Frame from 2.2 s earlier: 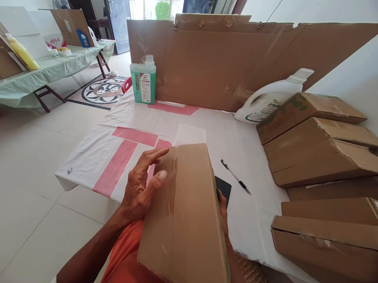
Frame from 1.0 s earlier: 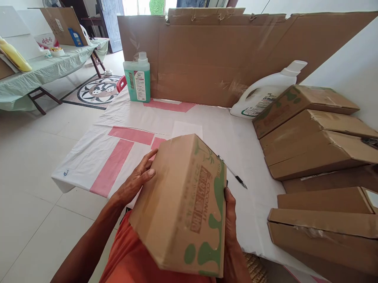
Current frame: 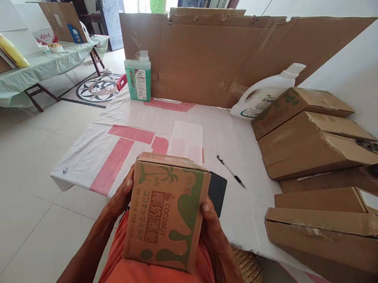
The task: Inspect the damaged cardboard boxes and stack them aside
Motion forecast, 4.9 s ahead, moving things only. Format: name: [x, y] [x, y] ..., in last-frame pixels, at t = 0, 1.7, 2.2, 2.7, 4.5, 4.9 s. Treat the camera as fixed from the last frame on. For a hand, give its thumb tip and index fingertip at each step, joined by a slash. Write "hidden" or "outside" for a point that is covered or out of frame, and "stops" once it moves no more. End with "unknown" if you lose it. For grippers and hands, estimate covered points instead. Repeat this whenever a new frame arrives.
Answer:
green-printed coconut cardboard box: [167, 212] [138, 203] [148, 201] [169, 192] [204, 186] [191, 192]
black and clear pen: [231, 171] [231, 171] [231, 171] [231, 171] [243, 163] [240, 176]
right hand: [203, 201]/[189, 178] [159, 204]/[164, 167] [167, 175]/[171, 157] [160, 168]/[178, 163] [240, 174]/[244, 179] [212, 170]/[209, 164]

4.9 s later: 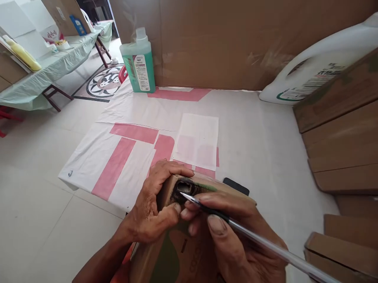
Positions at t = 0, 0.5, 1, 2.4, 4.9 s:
green-printed coconut cardboard box: [180, 236] [146, 246] [150, 250] [158, 237] [186, 219]
black and clear pen: [260, 240] [228, 243] [279, 240] [239, 182] [165, 145]
black smartphone: [236, 186] hidden hidden [226, 198] [154, 231]
left hand: [182, 205]/[190, 178] [154, 210]/[162, 181] [150, 207]/[158, 179] [139, 185]/[137, 167] [137, 189]/[148, 173]
right hand: [212, 210]/[206, 203] [161, 203]/[152, 199] [185, 186]/[179, 186] [212, 202]/[235, 205] [168, 212]/[141, 207]

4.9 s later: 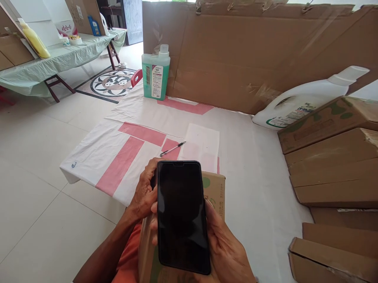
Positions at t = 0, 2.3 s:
green-printed coconut cardboard box: [213, 206] [153, 160]
black smartphone: [182, 216] [259, 209]
left hand: [168, 178]/[171, 167] [127, 171]/[127, 160]
right hand: [201, 197]/[171, 194] [167, 187]/[173, 165]

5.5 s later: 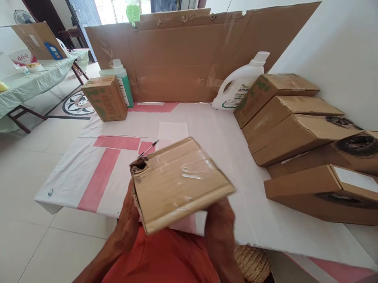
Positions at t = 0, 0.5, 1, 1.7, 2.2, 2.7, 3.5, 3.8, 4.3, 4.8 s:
plain taped cardboard box with corner hole: [177, 182] [160, 192] [146, 197] [165, 192] [153, 218] [158, 210] [157, 219] [153, 217] [156, 226] [153, 233]
right hand: [216, 196]/[200, 178] [201, 186]/[182, 177] [170, 195]/[165, 196] unknown

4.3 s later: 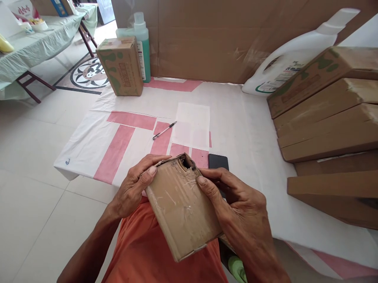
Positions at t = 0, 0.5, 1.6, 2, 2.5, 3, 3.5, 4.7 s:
plain taped cardboard box with corner hole: [183, 207] [179, 213] [186, 221] [193, 225] [197, 227] [179, 207] [179, 200] [145, 211]
left hand: [157, 165]/[173, 156] [175, 176]/[180, 162] [172, 171]/[186, 166] [178, 176]/[191, 169] [182, 177]/[195, 170] [161, 162]/[170, 160] [164, 165]/[166, 156] [126, 182]/[131, 168]
right hand: [199, 176]/[194, 176] [197, 180]/[194, 183] [189, 188]/[191, 170] [191, 180]/[194, 183] [202, 176]/[196, 186] [197, 197]/[195, 182] [198, 196]/[192, 184] [212, 129]/[211, 136]

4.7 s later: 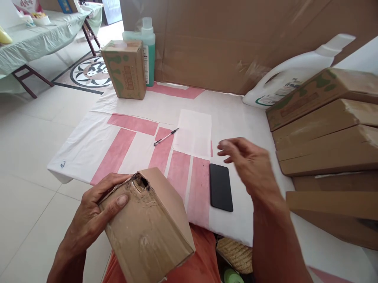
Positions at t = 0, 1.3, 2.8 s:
plain taped cardboard box with corner hole: [148, 228] [166, 222] [191, 250]
black and clear pen: [166, 137] [161, 138] [299, 260]
left hand: [128, 195]/[133, 178] [143, 181]/[155, 172] [179, 189]/[192, 185]
right hand: [218, 141]/[216, 147] [161, 140]/[164, 134] [229, 219]/[227, 215]

